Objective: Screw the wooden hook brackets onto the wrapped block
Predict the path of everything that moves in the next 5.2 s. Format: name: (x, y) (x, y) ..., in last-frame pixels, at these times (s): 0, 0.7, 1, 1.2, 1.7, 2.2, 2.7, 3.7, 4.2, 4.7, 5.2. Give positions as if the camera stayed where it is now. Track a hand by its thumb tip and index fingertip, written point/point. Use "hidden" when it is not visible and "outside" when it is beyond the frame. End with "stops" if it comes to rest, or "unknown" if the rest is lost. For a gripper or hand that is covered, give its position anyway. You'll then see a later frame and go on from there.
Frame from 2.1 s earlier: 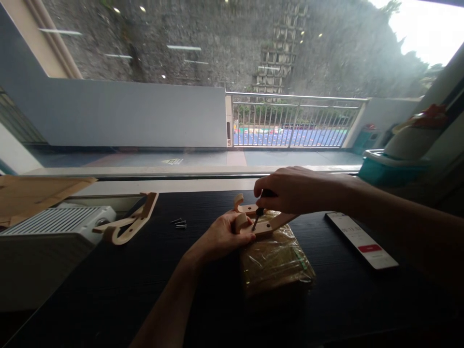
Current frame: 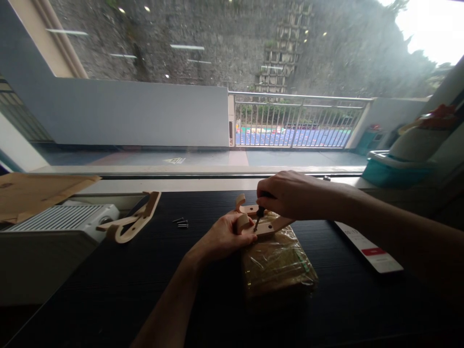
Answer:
black screwdriver: (260, 212) (261, 211) (261, 209) (261, 210) (262, 212) (261, 210) (260, 210) (258, 212) (260, 212) (258, 213) (263, 224)
tape-wrapped block: (277, 261) (277, 260) (277, 261) (277, 262) (278, 262) (277, 261) (277, 261) (277, 261) (278, 261) (278, 260) (282, 271)
left hand: (256, 237)/(255, 230) (257, 236)/(255, 230) (256, 236)/(255, 230) (256, 237)/(255, 231) (257, 237)/(254, 230) (255, 237)/(255, 230) (256, 237)/(254, 229) (256, 237)/(253, 230) (257, 236)/(253, 230) (255, 237)/(253, 232) (255, 249)/(254, 239)
right hand: (260, 199)/(269, 207) (266, 201)/(269, 206) (269, 203)/(259, 204) (268, 201)/(262, 207) (265, 204)/(268, 206) (267, 200)/(268, 207) (269, 205)/(262, 210) (264, 205)/(260, 211) (261, 201)/(267, 205) (264, 207)/(262, 216) (264, 217)/(268, 222)

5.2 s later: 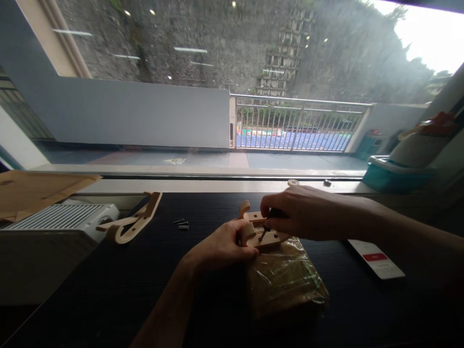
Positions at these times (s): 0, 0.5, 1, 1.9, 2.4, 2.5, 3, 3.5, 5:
black screwdriver: (267, 227) (270, 230) (307, 222) (286, 219) (289, 222) (292, 221) (291, 223) (288, 221) (272, 217)
tape-wrapped block: (284, 276) (284, 268) (279, 249) (281, 261) (284, 276) stops
wooden hook bracket: (254, 216) (259, 217) (270, 215) (267, 214) (268, 219) (268, 218) (269, 217) (268, 218) (263, 217)
right hand: (268, 221)/(272, 226) (269, 217)/(276, 222) (311, 220)/(315, 220) (289, 216)/(295, 223) (295, 216)/(298, 221) (298, 216)/(299, 222) (289, 210)/(300, 216) (297, 219)/(292, 225) (281, 216)/(280, 221)

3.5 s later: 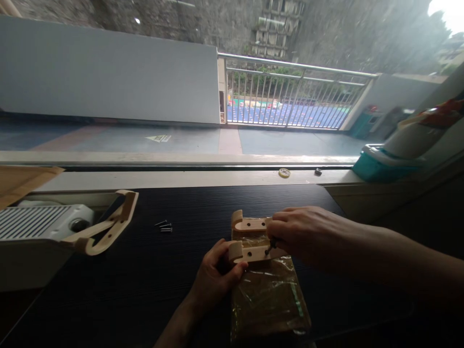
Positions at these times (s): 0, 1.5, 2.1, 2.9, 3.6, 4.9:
black screwdriver: (273, 243) (257, 244) (251, 252) (250, 251) (263, 259) (262, 261)
tape-wrapped block: (268, 287) (268, 287) (267, 289) (268, 290) (283, 292) (284, 298)
wooden hook bracket: (257, 253) (257, 253) (252, 256) (255, 255) (263, 266) (261, 266)
wooden hook bracket: (254, 224) (249, 224) (246, 225) (240, 225) (253, 234) (250, 233)
left hand: (244, 261)/(241, 250) (243, 263)/(243, 253) (244, 262)/(242, 254) (244, 262)/(243, 255) (252, 282)/(253, 263) (251, 278)/(253, 268)
right hand: (283, 242)/(277, 247) (265, 245)/(264, 248) (257, 258)/(250, 255) (261, 246)/(248, 249) (281, 254)/(270, 261) (276, 256)/(269, 260)

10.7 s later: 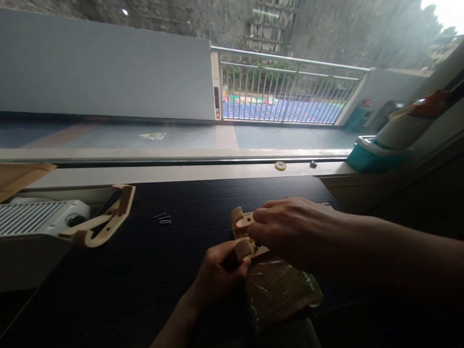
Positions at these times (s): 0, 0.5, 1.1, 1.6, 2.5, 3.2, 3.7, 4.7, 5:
black screwdriver: (257, 245) (259, 244) (260, 240) (262, 244) hidden (295, 205) (300, 188) (256, 213) (247, 218)
tape-wrapped block: (279, 277) (279, 279) (279, 278) (280, 278) (277, 279) (264, 270) (285, 257) (225, 186) (227, 185)
wooden hook bracket: (258, 251) (259, 250) (260, 250) (259, 250) (253, 253) (263, 244) (268, 235) (219, 218) (212, 214)
wooden hook bracket: (245, 221) (246, 221) (247, 221) (247, 220) (243, 222) (261, 217) (259, 204) (238, 203) (234, 204)
left hand: (246, 261)/(251, 249) (246, 263)/(251, 248) (244, 261)/(250, 244) (245, 260)/(250, 248) (246, 260)/(252, 249) (237, 250)/(234, 231) (229, 235)/(238, 226) (226, 208)/(206, 191) (220, 200)/(207, 188)
right hand: (267, 243)/(253, 246) (269, 235)/(260, 234) (274, 234)/(268, 238) (276, 243)/(267, 246) (265, 247)/(263, 254) (288, 210)/(282, 211) (303, 199)/(294, 187) (268, 213)/(258, 208) (255, 219)/(247, 218)

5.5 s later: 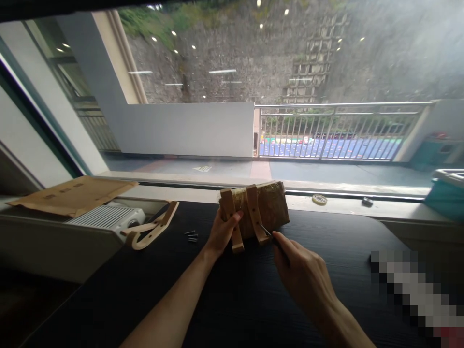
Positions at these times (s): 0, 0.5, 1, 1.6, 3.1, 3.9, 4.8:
black screwdriver: (276, 244) (272, 239) (269, 232) (275, 237) (272, 240) (270, 239) (278, 242)
tape-wrapped block: (255, 209) (254, 211) (252, 204) (254, 206) (257, 209) (259, 210) (271, 209)
wooden hook bracket: (233, 222) (234, 225) (242, 229) (243, 233) (243, 237) (244, 239) (251, 245)
wooden hook bracket: (255, 215) (256, 217) (261, 218) (263, 222) (264, 226) (265, 228) (273, 229)
left hand: (241, 213)/(235, 207) (241, 214)/(234, 207) (247, 225)/(237, 210) (248, 227)/(238, 208) (250, 231)/(242, 216) (250, 233)/(243, 220) (271, 231)/(266, 193)
right hand: (277, 249)/(272, 234) (279, 246)/(271, 234) (284, 247)/(269, 230) (276, 239)/(269, 232) (280, 252)/(267, 233) (280, 253)/(267, 233) (288, 250)/(275, 238)

